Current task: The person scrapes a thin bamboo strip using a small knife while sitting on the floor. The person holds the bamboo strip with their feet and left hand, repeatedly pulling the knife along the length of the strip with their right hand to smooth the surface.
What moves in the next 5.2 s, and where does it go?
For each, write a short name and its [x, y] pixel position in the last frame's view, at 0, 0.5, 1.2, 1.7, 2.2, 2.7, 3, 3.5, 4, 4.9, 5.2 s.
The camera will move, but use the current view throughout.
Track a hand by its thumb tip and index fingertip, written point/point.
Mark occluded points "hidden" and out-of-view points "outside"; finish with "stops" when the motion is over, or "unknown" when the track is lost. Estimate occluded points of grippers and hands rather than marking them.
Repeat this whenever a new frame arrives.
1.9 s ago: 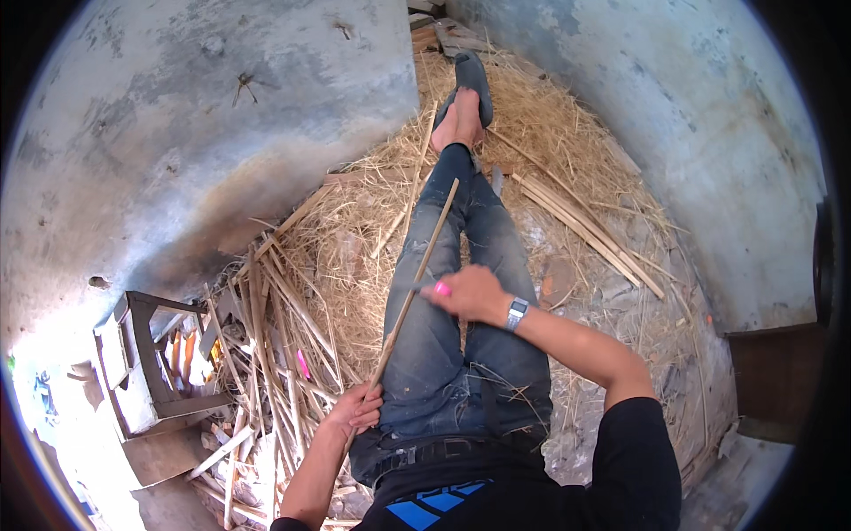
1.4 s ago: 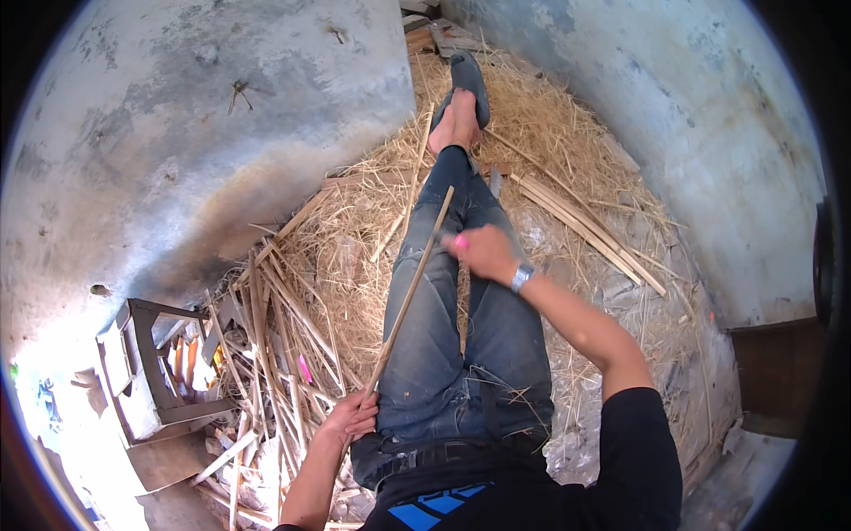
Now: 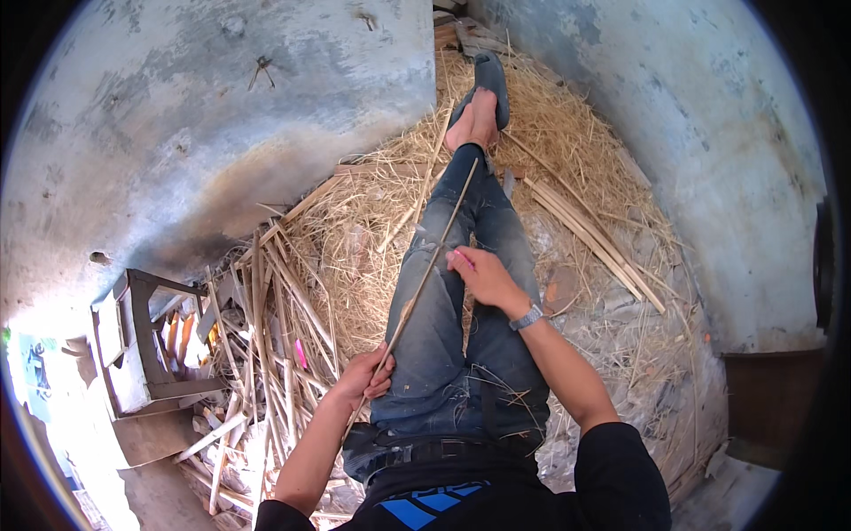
small knife with pink handle: [460, 256] [426, 285] [428, 294] [450, 242] [436, 297] [436, 279] [440, 300] [429, 280] [448, 250] [457, 237] [454, 229]
right hand: [450, 258]/[453, 262] [432, 288]/[447, 300] [433, 295]/[449, 309] [459, 244]/[470, 263] [444, 292]/[457, 310] [442, 280]/[455, 296] [443, 298]/[455, 313] [436, 281]/[451, 297] [451, 248]/[462, 265] [437, 247]/[466, 258] [449, 230]/[471, 248]

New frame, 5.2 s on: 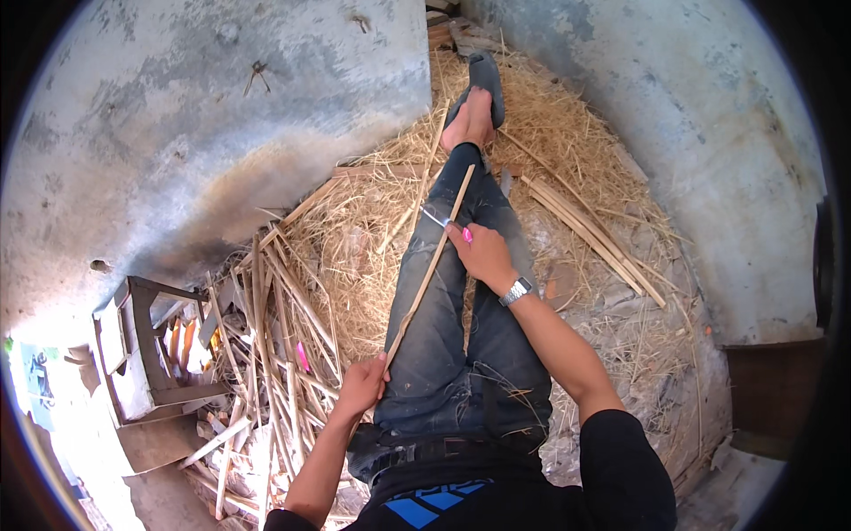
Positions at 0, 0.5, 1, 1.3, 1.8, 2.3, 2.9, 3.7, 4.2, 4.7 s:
thin bamboo strip: [422, 288] [426, 282] [430, 272] [427, 270] [211, 201] [288, 290] [368, 327] [426, 286] [423, 272] [421, 284]
small knife with pink handle: [453, 228] [432, 298] [437, 281] [441, 282] [529, 242] [526, 241] [527, 221] [513, 208] [436, 288] [441, 282]
left hand: [382, 354]/[386, 382] [394, 340]/[396, 368] [398, 347]/[394, 362] [396, 342]/[395, 359] [277, 296]/[291, 297] [327, 278]/[326, 274] [414, 327]/[414, 319] [389, 330]/[389, 330] [399, 322]/[392, 320] [394, 339]/[387, 340]
right hand: [448, 229]/[470, 247] [435, 304]/[454, 327] [422, 294]/[428, 299] [431, 299]/[440, 304] [538, 232]/[523, 250] [510, 251]/[513, 260] [504, 225]/[508, 232] [506, 212]/[508, 224] [430, 296]/[450, 302] [435, 289]/[458, 291]

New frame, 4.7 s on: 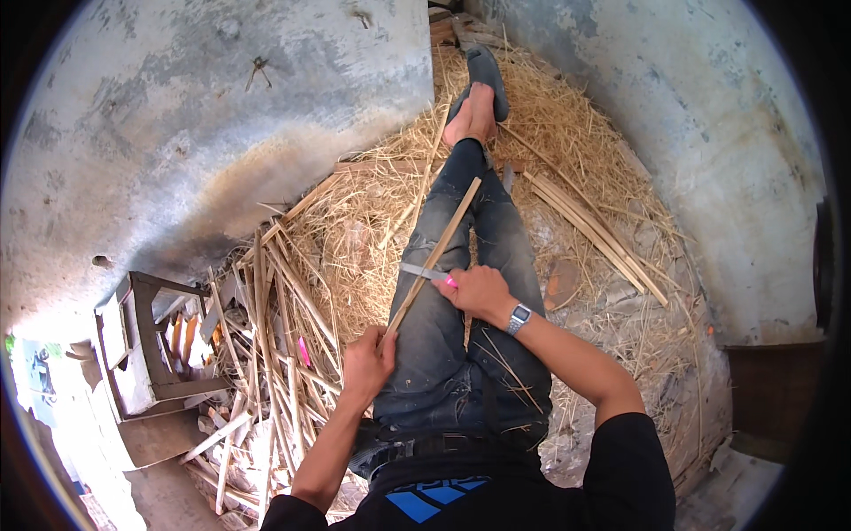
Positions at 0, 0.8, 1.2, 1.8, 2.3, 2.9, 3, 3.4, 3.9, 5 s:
thin bamboo strip: [422, 279] [429, 277] [415, 300] [417, 293] [423, 290] [436, 270] [436, 267] [423, 281] [425, 284] [442, 264]
small knife with pink handle: [441, 277] [442, 294] [459, 262] [525, 225] [490, 218] [446, 279] [441, 291] [465, 228] [457, 246] [448, 270]
left hand: [394, 334]/[387, 335] [400, 329]/[393, 332] [378, 371]/[371, 373] [374, 357]/[371, 354] [376, 348]/[372, 342] [402, 316]/[397, 319] [401, 315]/[399, 318] [389, 336]/[388, 333] [397, 333]/[392, 330] [405, 327]/[401, 319]
right hand: [436, 284]/[459, 286] [436, 294]/[457, 305] [457, 264]/[479, 270] [523, 210]/[518, 228] [497, 219]/[498, 235] [446, 278]/[449, 293] [441, 286]/[448, 305] [472, 224]/[479, 248] [460, 247]/[469, 270] [434, 271]/[445, 293]

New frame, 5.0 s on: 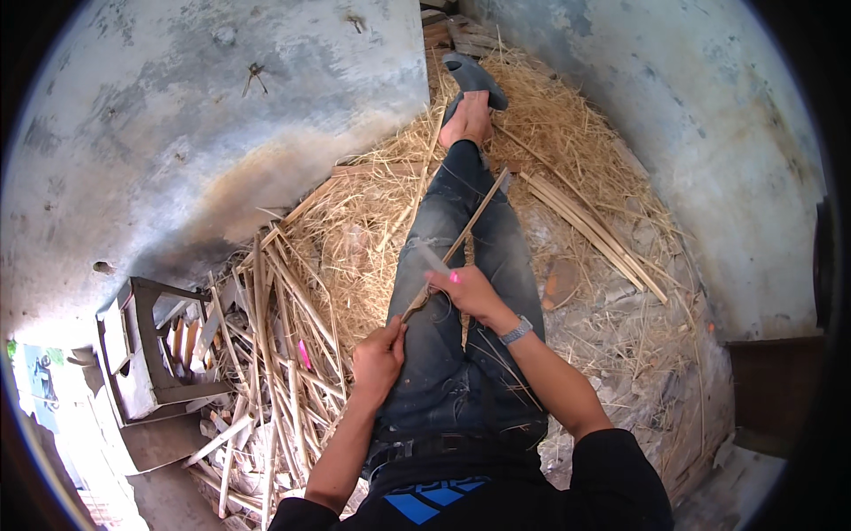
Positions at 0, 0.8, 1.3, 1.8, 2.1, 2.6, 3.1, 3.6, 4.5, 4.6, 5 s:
thin bamboo strip: [439, 265] [421, 264] [416, 287] [417, 287] [424, 276] [426, 273] [419, 273] [428, 263] [443, 268] [441, 267] [422, 261]
small knife with pink handle: [445, 271] [392, 339] [554, 217] [460, 231] [432, 269] [450, 260] [438, 256] [440, 288] [433, 278] [433, 278] [417, 322]
left hand: [403, 329]/[400, 321] [398, 318]/[398, 318] [380, 342]/[385, 350] [381, 342]/[379, 345] [394, 326]/[390, 329] [390, 328]/[388, 325] [390, 328]/[389, 331] [396, 318]/[393, 317] [404, 321]/[401, 314] [404, 321]/[401, 313] [401, 310]/[399, 314]
right hand: [431, 272]/[442, 295] [409, 324]/[403, 323] [541, 214]/[547, 217] [466, 231]/[468, 246] [439, 270]/[447, 287] [454, 259]/[461, 287] [448, 256]/[455, 274] [441, 286]/[455, 314] [428, 288]/[439, 283] [427, 290]/[436, 283] [414, 331]/[415, 323]

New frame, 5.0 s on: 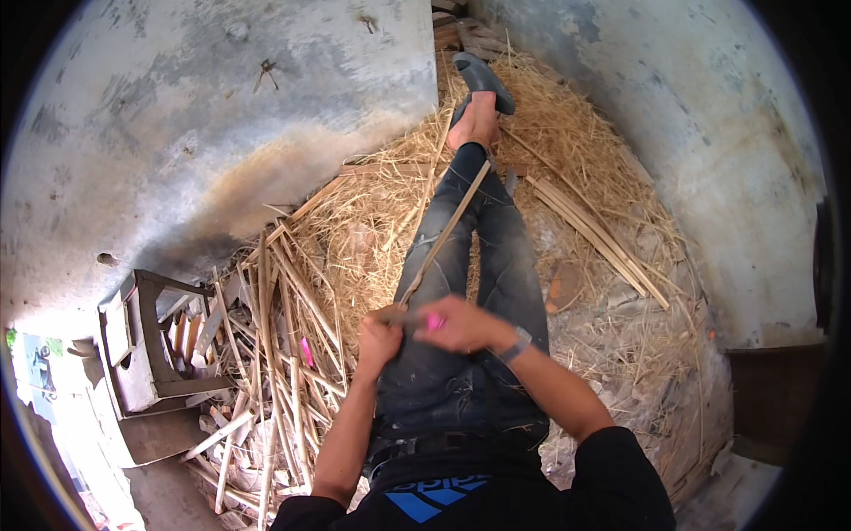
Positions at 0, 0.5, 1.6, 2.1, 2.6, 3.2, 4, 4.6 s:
thin bamboo strip: [428, 260] [433, 271] [443, 269] [436, 266] [413, 291] [429, 273] [421, 290] [421, 290]
small knife with pink handle: [423, 320] [524, 226] [447, 287] [481, 249] [478, 215] [436, 277] [471, 238] [445, 258]
left hand: [406, 308]/[404, 313] [396, 323]/[391, 320] [412, 311]/[407, 311] [410, 316]/[399, 309] [382, 343]/[375, 336] [411, 311]/[405, 315] [378, 340]/[387, 354] [385, 336]/[383, 345]
right hand: [419, 329]/[421, 321] [522, 229]/[523, 240] [446, 280]/[452, 302] [484, 249]/[477, 274] [480, 216]/[481, 232] [444, 277]/[453, 293] [469, 237]/[477, 260] [452, 257]/[459, 274]

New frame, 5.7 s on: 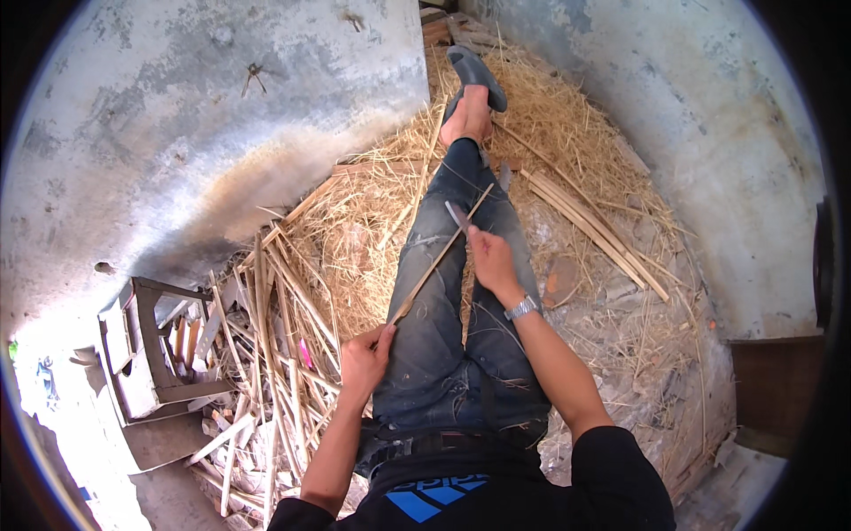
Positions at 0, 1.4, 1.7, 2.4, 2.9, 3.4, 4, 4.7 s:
thin bamboo strip: [420, 283] [425, 278] [430, 280] [416, 259] [411, 278] [411, 282] [413, 295] [379, 332]
small knife with pink handle: [467, 228] [439, 280] [436, 287] [543, 233] [443, 240] [433, 280] [429, 299] [556, 189]
left hand: [391, 328]/[386, 327] [404, 323]/[394, 315] [404, 325]/[396, 318] [382, 320]/[390, 329] [379, 331]/[384, 341] [375, 337]/[382, 349] [375, 359]/[372, 364] [337, 406]/[338, 410]
right hand: [471, 229]/[472, 251] [422, 290]/[429, 298] [420, 300]/[429, 300] [516, 239]/[535, 230] [420, 252]/[454, 221] [431, 284]/[445, 283] [422, 301]/[446, 310] [550, 183]/[558, 207]

